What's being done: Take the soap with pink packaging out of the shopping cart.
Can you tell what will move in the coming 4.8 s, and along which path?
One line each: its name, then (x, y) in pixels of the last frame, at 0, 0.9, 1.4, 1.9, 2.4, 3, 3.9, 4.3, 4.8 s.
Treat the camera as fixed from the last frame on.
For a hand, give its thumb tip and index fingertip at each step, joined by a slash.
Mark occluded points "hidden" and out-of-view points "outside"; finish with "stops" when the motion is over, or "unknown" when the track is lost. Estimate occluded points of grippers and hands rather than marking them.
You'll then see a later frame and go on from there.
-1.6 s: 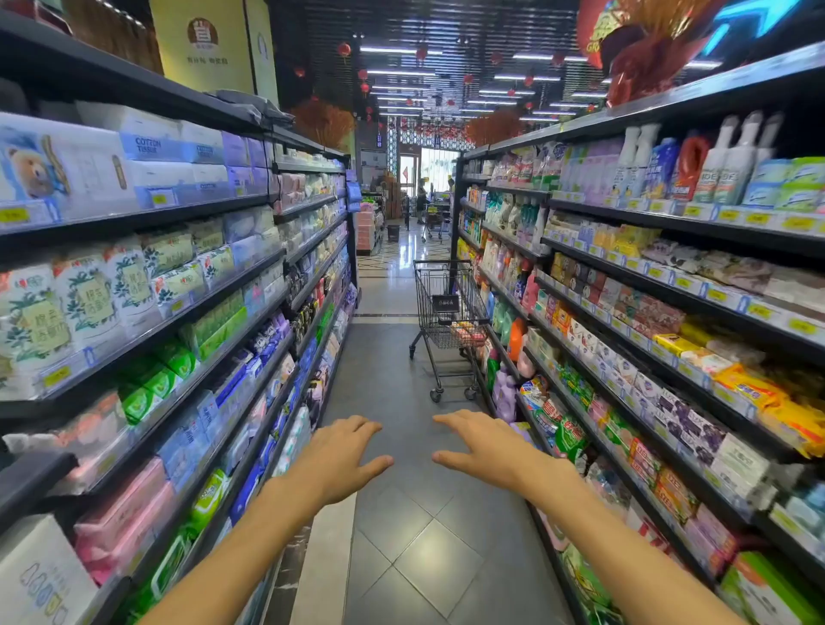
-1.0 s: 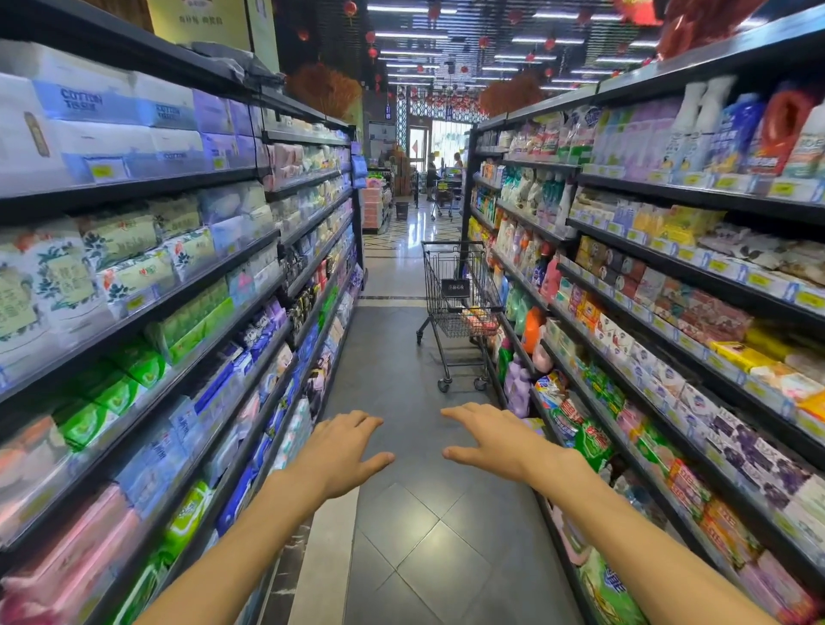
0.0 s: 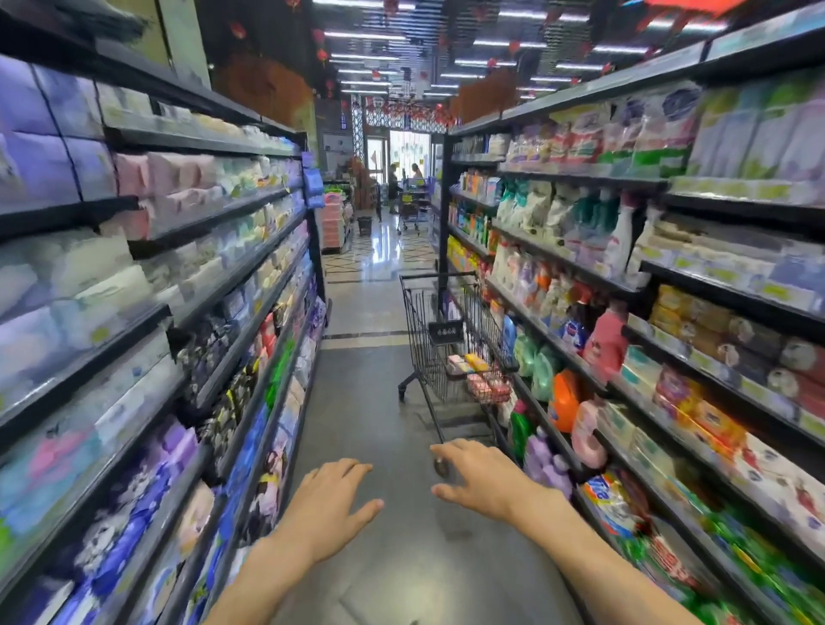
left hand: (383, 499)/(369, 464) (370, 299)/(371, 299) (413, 280)/(416, 281) (464, 284)/(470, 283) (474, 320)/(482, 323) (467, 370)/(480, 370) (466, 368)/(473, 367) (464, 366)/(469, 365) (461, 365)/(467, 364)
right hand: (433, 485)/(434, 440) (393, 307)/(398, 296) (427, 285)/(435, 278) (474, 284)/(483, 280) (487, 316)/(499, 318) (479, 363)/(486, 364) (482, 384)/(488, 391) (481, 386)/(493, 394) (476, 381)/(490, 385)

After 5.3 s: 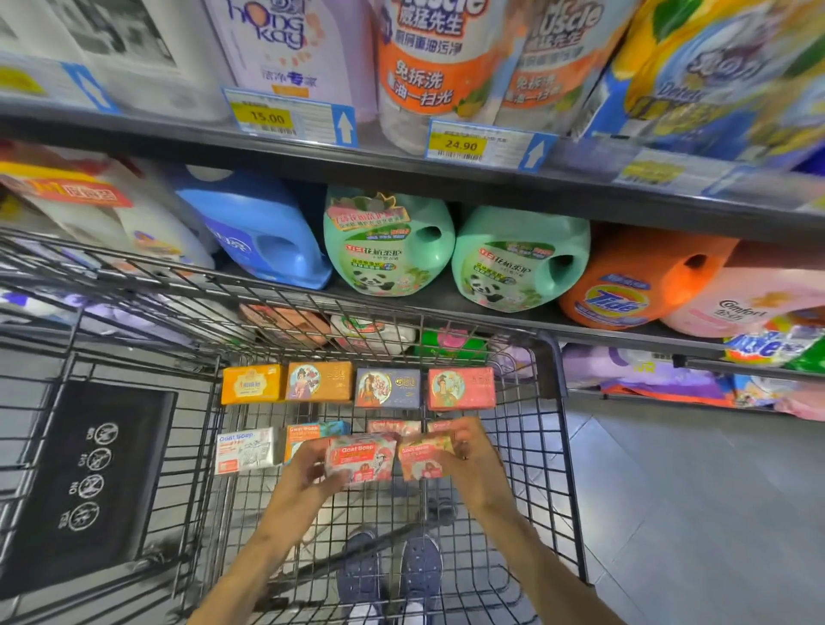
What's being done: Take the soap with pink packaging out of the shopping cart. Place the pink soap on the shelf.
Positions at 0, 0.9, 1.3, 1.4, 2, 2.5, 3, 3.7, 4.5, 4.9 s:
pink and white goat soap box: (361, 459) outside hidden hidden hidden hidden hidden hidden outside outside
pink soap box with green-yellow edge: (427, 455) outside hidden hidden hidden hidden hidden hidden hidden hidden
left hand: (350, 478)/(348, 447) outside unknown
right hand: (430, 457)/(442, 437) outside unknown

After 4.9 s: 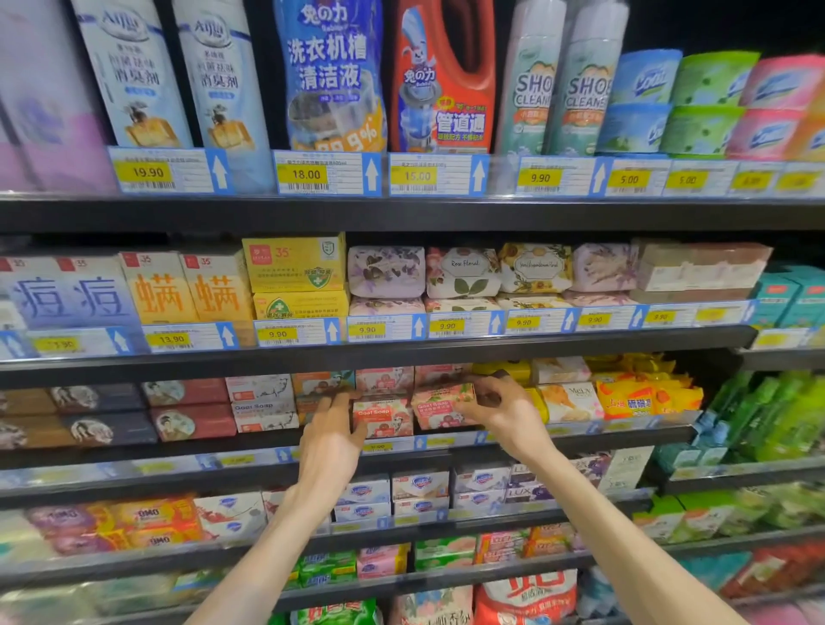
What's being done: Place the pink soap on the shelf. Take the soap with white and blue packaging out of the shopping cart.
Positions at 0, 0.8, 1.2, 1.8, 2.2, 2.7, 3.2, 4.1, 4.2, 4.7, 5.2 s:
pink and white goat soap box: (383, 417) (386, 416) (388, 418) (398, 432) hidden hidden hidden hidden hidden hidden hidden
pink soap box with green-yellow edge: (445, 406) (444, 412) (440, 413) (460, 425) hidden hidden hidden hidden hidden hidden hidden
left hand: (363, 420)/(353, 403) (367, 417)/(359, 400) (365, 424)/(354, 399) outside unknown
right hand: (454, 402)/(466, 380) (467, 418)/(470, 401) (448, 418)/(453, 398) (225, 609)/(212, 549) outside unknown

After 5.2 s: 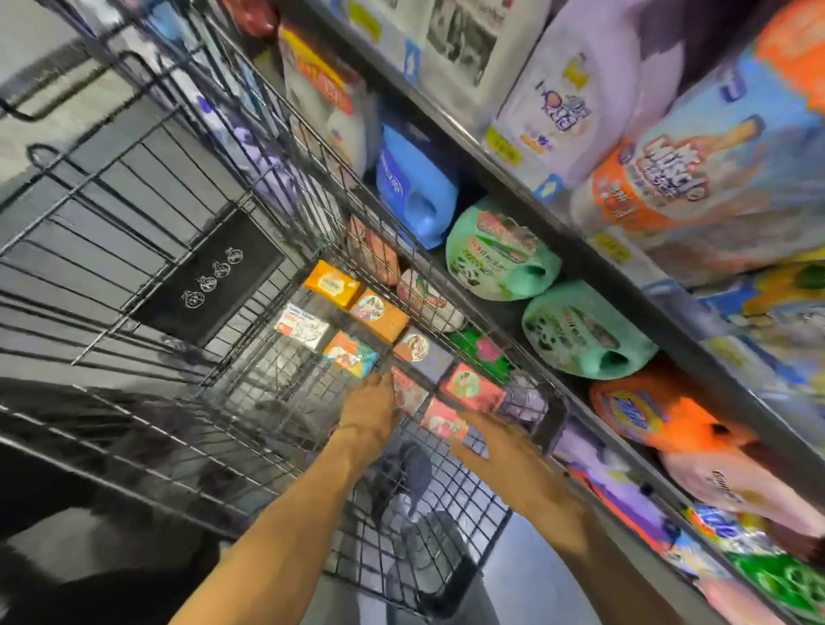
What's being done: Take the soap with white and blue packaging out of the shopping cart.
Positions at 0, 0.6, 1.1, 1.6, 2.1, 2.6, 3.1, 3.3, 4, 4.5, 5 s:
pink and white goat soap box: (407, 392) (407, 392) (390, 404) (376, 397) (372, 396) (427, 387) (639, 391) outside outside hidden hidden
pink soap box with green-yellow edge: (445, 421) (445, 421) (441, 418) (438, 421) (433, 418) (507, 388) (730, 424) outside outside hidden hidden
left hand: (397, 407)/(385, 365) (408, 407)/(390, 366) (378, 413)/(373, 381) (370, 410)/(360, 382) (363, 411)/(353, 384) (433, 409)/(415, 366) (639, 435)/(604, 338) outside outside unknown
right hand: (452, 441)/(453, 412) (442, 437)/(446, 414) (440, 424)/(459, 424) (431, 429)/(464, 428) (444, 428)/(447, 411) (533, 421)/(545, 391) (815, 489)/outside outside unknown

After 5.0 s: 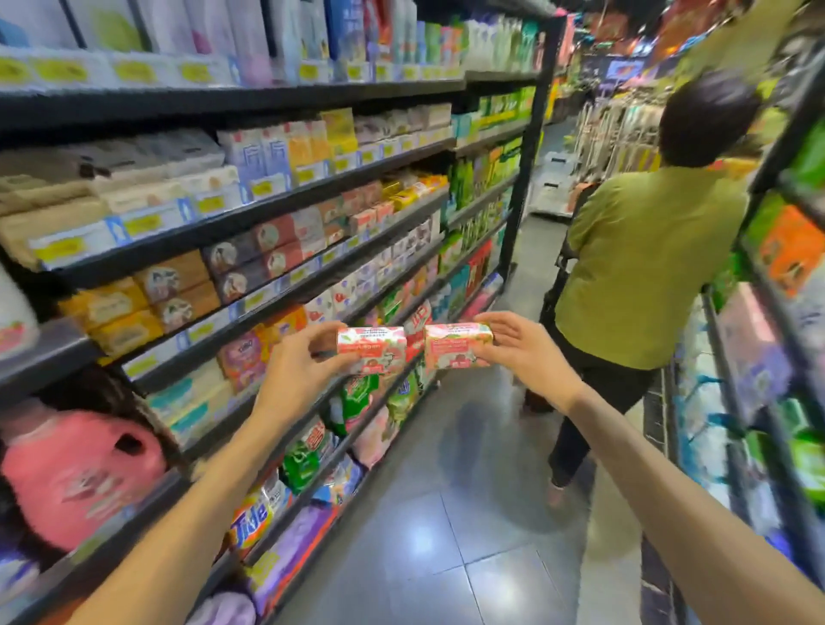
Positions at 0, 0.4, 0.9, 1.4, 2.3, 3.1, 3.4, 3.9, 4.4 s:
pink and white goat soap box: (371, 349) (447, 282) (471, 222) (434, 199) (378, 197) stops
pink soap box with green-yellow edge: (458, 345) (519, 283) (525, 219) (471, 193) (400, 187) (388, 193) (383, 195) (380, 196) (391, 183)
left hand: (357, 359)/(348, 331) (436, 286)/(430, 266) (461, 224)/(458, 210) (428, 205)/(416, 195) (370, 200)/(352, 202) (362, 204)/(353, 207) (362, 204)/(354, 207) (363, 204)/(352, 203) (375, 211)/(362, 205)
right hand: (473, 350)/(475, 323) (533, 288)/(535, 271) (538, 226)/(538, 212) (480, 195)/(474, 184) (407, 185)/(400, 175) (393, 186)/(388, 184) (390, 187)/(385, 184) (386, 189)/(381, 184) (404, 199)/(397, 193)

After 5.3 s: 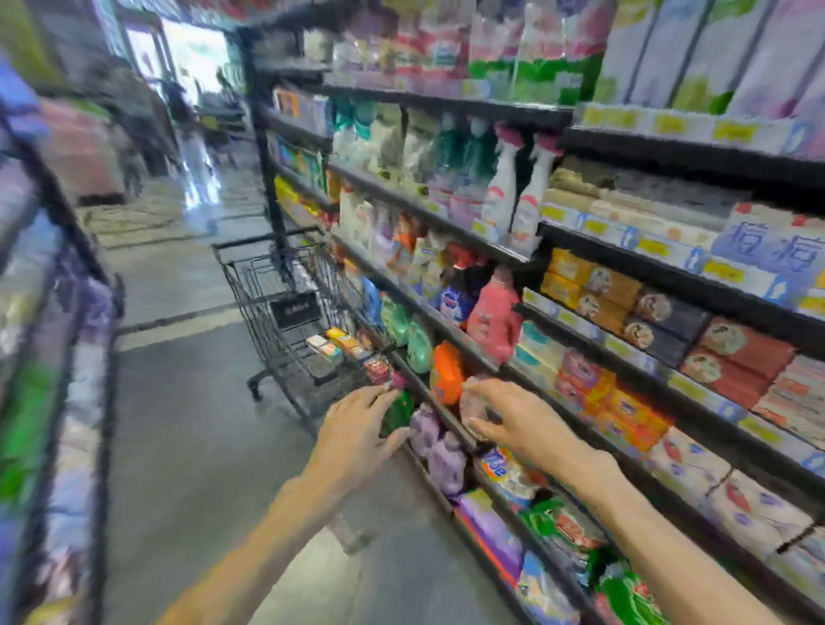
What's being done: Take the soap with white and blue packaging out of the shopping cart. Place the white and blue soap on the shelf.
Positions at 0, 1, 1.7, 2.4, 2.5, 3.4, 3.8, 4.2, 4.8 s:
white goat soap box with blue lettering: (317, 343) (317, 343) (317, 343) (317, 343) (317, 343) (316, 339) (313, 334) (313, 326) (325, 288)
blue and orange soap box: (331, 353) (331, 353) (331, 353) (331, 353) (331, 353) (331, 353) (330, 353) (327, 350) (342, 307)
left hand: (410, 427)/(397, 393) (177, 294)/(164, 292) (230, 238)/(233, 232) (305, 279)/(311, 277) (308, 293)/(313, 291) (314, 341)/(314, 335) (309, 333)/(311, 332) (310, 325)/(312, 324) (318, 287)/(325, 284)
right hand: (463, 420)/(466, 390) (216, 285)/(212, 268) (250, 239)/(260, 230) (318, 270)/(332, 269) (317, 276)/(331, 280) (324, 332)/(332, 337) (324, 344)/(337, 354) (323, 348)/(334, 348) (338, 308)/(346, 302)

